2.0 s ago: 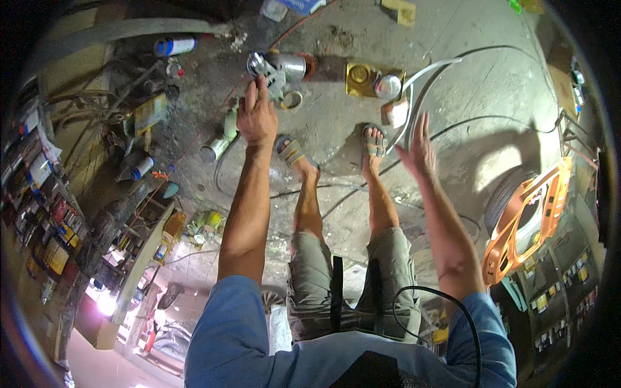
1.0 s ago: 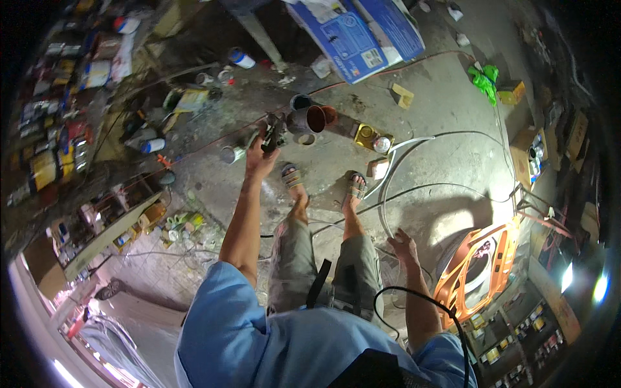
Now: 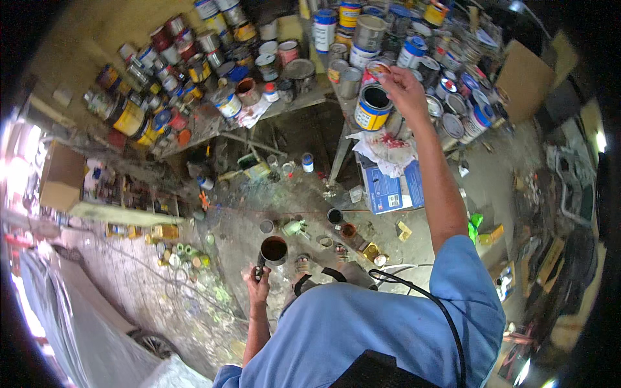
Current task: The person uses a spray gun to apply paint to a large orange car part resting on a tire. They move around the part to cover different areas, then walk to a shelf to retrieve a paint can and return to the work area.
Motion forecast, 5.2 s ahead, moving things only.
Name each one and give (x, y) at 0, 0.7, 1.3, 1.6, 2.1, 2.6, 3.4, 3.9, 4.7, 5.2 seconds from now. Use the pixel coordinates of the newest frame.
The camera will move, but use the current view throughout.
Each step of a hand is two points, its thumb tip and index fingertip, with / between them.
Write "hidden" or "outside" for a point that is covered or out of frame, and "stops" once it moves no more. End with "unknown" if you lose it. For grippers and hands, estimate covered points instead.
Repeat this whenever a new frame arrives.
metal spray gun with paint cup and air hose: (271, 254) (248, 234) (297, 192) (323, 196) (318, 219) (311, 222) (286, 255) (278, 266) (329, 311) (332, 294)
white paint can with blue lid and yellow stripe: (324, 31) (324, 31) (324, 31) (324, 31) (331, 30) (257, 64) (190, 121) (195, 123) (190, 120) (190, 120)
left hand: (266, 267)/(264, 267) (247, 245)/(243, 241) (273, 211)/(270, 187) (288, 196)/(302, 178) (342, 34)/(327, 18) (261, 71)/(263, 57) (198, 125)/(185, 115) (203, 135)/(193, 129) (230, 234)/(231, 227) (247, 285)/(245, 287)
right hand: (380, 81)/(387, 77) (346, 244)/(351, 237) (276, 222)/(285, 212) (301, 193)/(306, 185) (302, 197)/(313, 201) (293, 202)/(300, 202) (270, 233)/(278, 232) (265, 241)/(271, 241) (316, 290)/(316, 284) (307, 282)/(305, 278)

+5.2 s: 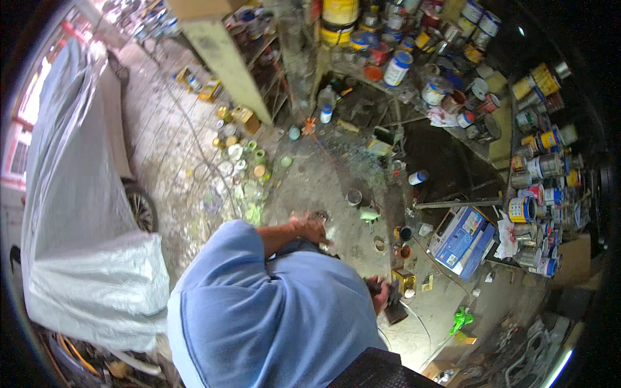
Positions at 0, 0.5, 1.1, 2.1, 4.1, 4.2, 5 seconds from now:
metal spray gun with paint cup and air hose: (393, 304) (432, 207) (295, 204) (160, 117) (150, 62) stops
blue and white paint can with grey metal top: hidden hidden hidden hidden outside outside (141, 22)
left hand: (328, 243)/(318, 240) (258, 288)/(252, 291) (235, 308)/(235, 311) (155, 232)/(157, 235) (168, 5)/outside (165, 5)/outside (143, 22)/(139, 22)
right hand: (383, 280)/(381, 275) (399, 212)/(402, 201) (286, 233)/(303, 222) (156, 133)/(160, 137) (140, 67)/(146, 68) (141, 66)/(147, 67) (149, 67)/(146, 70)

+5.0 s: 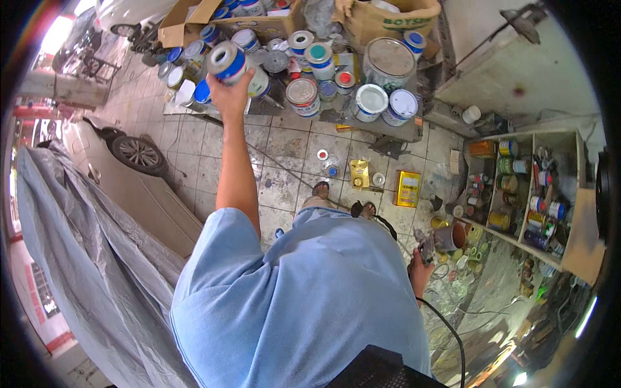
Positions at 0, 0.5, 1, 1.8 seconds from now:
metal spray gun with paint cup and air hose: (438, 241) (433, 234) (425, 234) (388, 224)
blue and white paint can with grey metal top: (236, 68) (235, 93) (300, 7) (328, 36)
left hand: (253, 71)/(219, 68) (250, 99)/(224, 91) (316, 15)/(288, 3) (322, 43)/(316, 23)
right hand: (416, 250)/(416, 258) (409, 244)/(410, 256) (402, 244)/(406, 250) (360, 228)/(366, 229)

